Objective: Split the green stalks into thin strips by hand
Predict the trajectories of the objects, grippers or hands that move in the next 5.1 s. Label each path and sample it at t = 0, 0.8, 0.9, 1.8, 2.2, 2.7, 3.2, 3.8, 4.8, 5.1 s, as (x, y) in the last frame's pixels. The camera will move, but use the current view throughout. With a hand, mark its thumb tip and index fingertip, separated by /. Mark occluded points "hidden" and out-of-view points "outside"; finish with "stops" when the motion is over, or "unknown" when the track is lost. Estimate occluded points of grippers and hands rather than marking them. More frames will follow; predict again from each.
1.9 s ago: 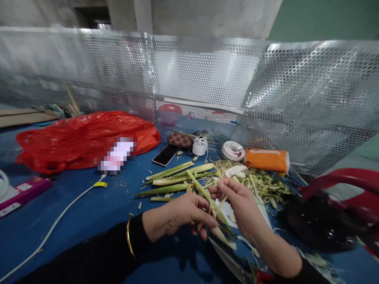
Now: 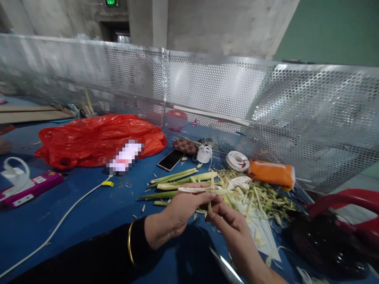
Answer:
pale green stalk strips: (207, 194) (213, 204) (214, 204) (220, 230) (210, 197) (208, 196) (209, 191) (209, 195) (215, 212) (209, 195)
left hand: (221, 194)/(217, 190) (222, 208)/(216, 212) (222, 213)/(217, 215) (224, 244)/(221, 250) (212, 184)/(215, 202) (213, 192)/(210, 198) (218, 194)/(219, 191) (219, 198)/(217, 193) (223, 221)/(218, 224) (211, 185)/(211, 199)
right hand: (208, 212)/(210, 224) (218, 197)/(223, 210) (219, 198)/(224, 211) (216, 203)/(219, 213) (219, 200)/(223, 210) (214, 205)/(220, 219) (207, 206)/(204, 210) (205, 213)/(208, 227) (222, 195)/(225, 211) (217, 199)/(215, 206)

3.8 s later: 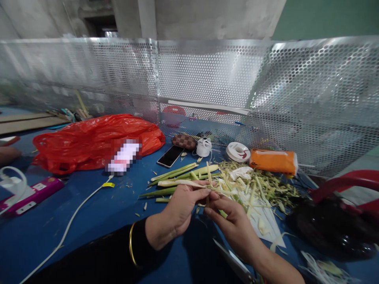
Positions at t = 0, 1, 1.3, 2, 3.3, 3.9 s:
pale green stalk strips: (208, 189) (215, 205) (208, 189) (211, 195) (213, 192) (211, 190)
left hand: (219, 191)/(217, 187) (224, 213)/(219, 217) (210, 179)/(211, 193) (213, 196)/(212, 196) (216, 190)/(216, 196) (212, 187)/(214, 189)
right hand: (205, 207)/(209, 221) (221, 188)/(225, 203) (217, 192)/(216, 199) (216, 200)/(216, 204) (221, 189)/(215, 188) (220, 194)/(216, 201)

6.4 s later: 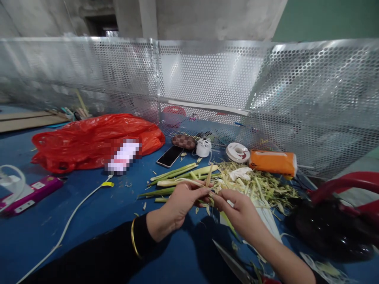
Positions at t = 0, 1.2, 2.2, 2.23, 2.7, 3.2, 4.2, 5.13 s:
pale green stalk strips: (208, 189) (210, 207) (217, 204) (218, 202) (213, 206) (204, 197) (214, 192) (207, 198)
left hand: (213, 189)/(213, 187) (218, 223)/(223, 235) (222, 204)/(223, 211) (222, 203)/(223, 212) (223, 217)/(218, 232) (212, 187)/(213, 191) (209, 177)/(217, 192) (213, 195)/(212, 199)
right hand: (213, 194)/(220, 210) (210, 200)/(213, 209) (224, 183)/(222, 188) (226, 182)/(223, 185) (213, 201)/(213, 208) (211, 212)/(203, 208) (220, 186)/(222, 193) (213, 211)/(206, 210)

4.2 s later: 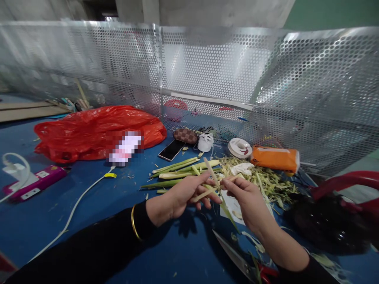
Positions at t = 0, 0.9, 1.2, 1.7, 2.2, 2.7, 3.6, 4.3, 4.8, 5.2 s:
pale green stalk strips: (216, 185) (209, 190) (207, 185) (208, 190) (214, 189) (210, 182) (214, 189) (213, 186) (212, 187) (211, 189)
left hand: (211, 170)/(218, 186) (214, 188)/(213, 191) (210, 182)/(211, 182) (221, 188)/(216, 195) (216, 192)/(219, 193) (212, 179)/(210, 183) (218, 197)/(217, 204) (218, 191)/(212, 181) (212, 194)/(210, 182) (207, 197)/(213, 184)
right hand: (222, 180)/(223, 186) (214, 202)/(207, 202) (211, 206)/(203, 201) (208, 206)/(201, 206) (217, 184)/(220, 193) (217, 189)/(216, 180) (219, 186)/(220, 190) (220, 186)/(217, 186) (218, 191)/(221, 200) (218, 193)/(215, 192)

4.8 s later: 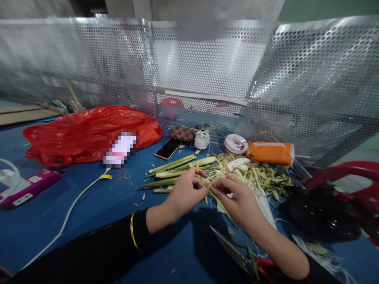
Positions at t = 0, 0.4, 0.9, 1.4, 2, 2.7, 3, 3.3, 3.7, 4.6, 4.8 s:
pale green stalk strips: (207, 184) (207, 186) (208, 186) (216, 206) (217, 210) (216, 197) (209, 180) (208, 183) (206, 181) (203, 183) (208, 184)
left hand: (207, 191)/(206, 179) (203, 194)/(209, 181) (206, 198)/(213, 186) (215, 217)/(212, 221) (224, 212)/(218, 222) (218, 195)/(216, 204) (211, 180)/(212, 187) (210, 179)/(209, 186) (210, 177)/(212, 180) (208, 173)/(208, 171) (211, 178)/(211, 176)
right hand: (214, 187)/(217, 196) (214, 189)/(210, 188) (211, 189)/(209, 194) (214, 185)/(214, 190) (212, 184)/(213, 189) (216, 179)/(219, 188) (213, 181)/(218, 195) (210, 188)/(216, 203) (213, 187)/(212, 192) (210, 191)/(213, 201) (220, 178)/(220, 179)

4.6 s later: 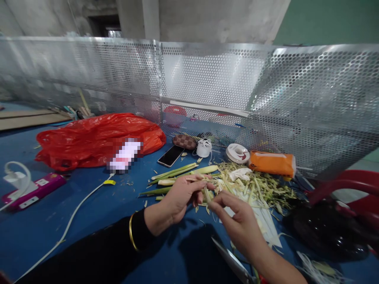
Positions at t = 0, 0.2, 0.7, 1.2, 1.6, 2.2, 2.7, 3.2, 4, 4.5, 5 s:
pale green stalk strips: (207, 192) (211, 193) (209, 196) (216, 203) (216, 215) (222, 220) (215, 195) (214, 192) (211, 186) (213, 188) (215, 189)
left hand: (211, 182)/(211, 180) (214, 188)/(214, 185) (213, 187)/(213, 195) (223, 203)/(220, 213) (222, 212)/(220, 219) (226, 217)/(221, 228) (218, 185)/(221, 209) (216, 186)/(218, 200) (217, 186)/(217, 189) (215, 180)/(217, 197) (218, 186)/(216, 193)
right hand: (213, 200)/(216, 211) (223, 188)/(223, 189) (214, 195)/(215, 204) (220, 188)/(224, 201) (217, 192)/(215, 187) (220, 190)/(221, 196) (219, 186)/(223, 199) (230, 182)/(227, 185) (210, 201)/(212, 214) (220, 191)/(222, 203) (221, 190)/(225, 204)

